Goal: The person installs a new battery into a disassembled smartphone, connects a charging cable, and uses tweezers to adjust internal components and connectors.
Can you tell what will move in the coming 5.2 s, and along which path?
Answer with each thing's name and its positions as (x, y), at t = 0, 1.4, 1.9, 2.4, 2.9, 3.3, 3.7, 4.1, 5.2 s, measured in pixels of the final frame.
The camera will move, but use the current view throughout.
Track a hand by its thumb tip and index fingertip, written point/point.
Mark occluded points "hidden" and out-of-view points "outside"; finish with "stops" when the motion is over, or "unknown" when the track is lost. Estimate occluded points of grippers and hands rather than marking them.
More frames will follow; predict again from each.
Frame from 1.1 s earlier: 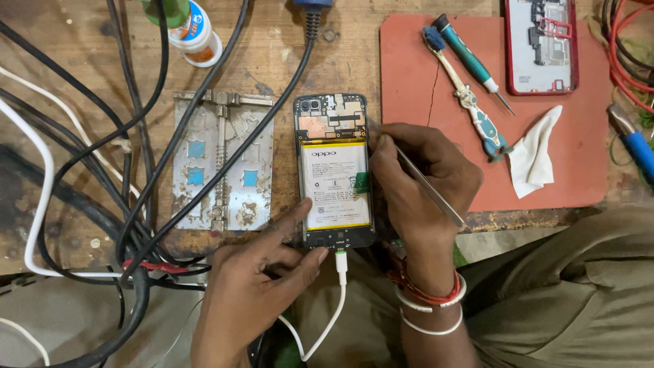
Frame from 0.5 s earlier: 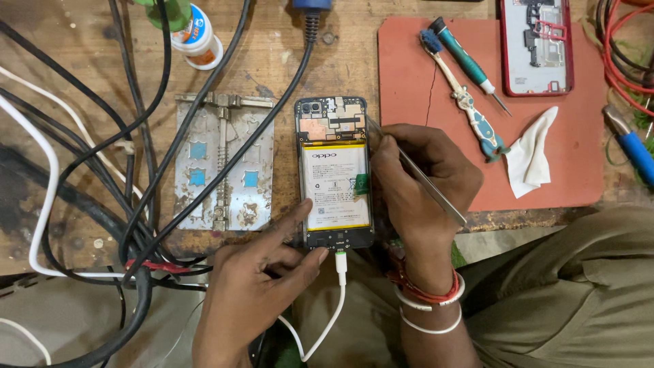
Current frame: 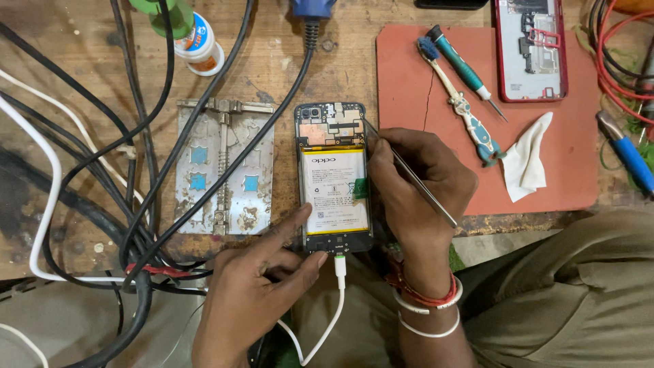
metal tweezers: (410, 173) (447, 166) (440, 172) (417, 182) (381, 178) (380, 175) (382, 171) (389, 172) (379, 171)
right hand: (381, 141)/(386, 132) (428, 137)/(420, 119) (402, 139)/(414, 129) (379, 157)/(389, 132) (355, 168)/(358, 152) (356, 166)/(361, 151) (356, 160)/(363, 145) (358, 157)/(368, 142) (355, 165)/(361, 147)

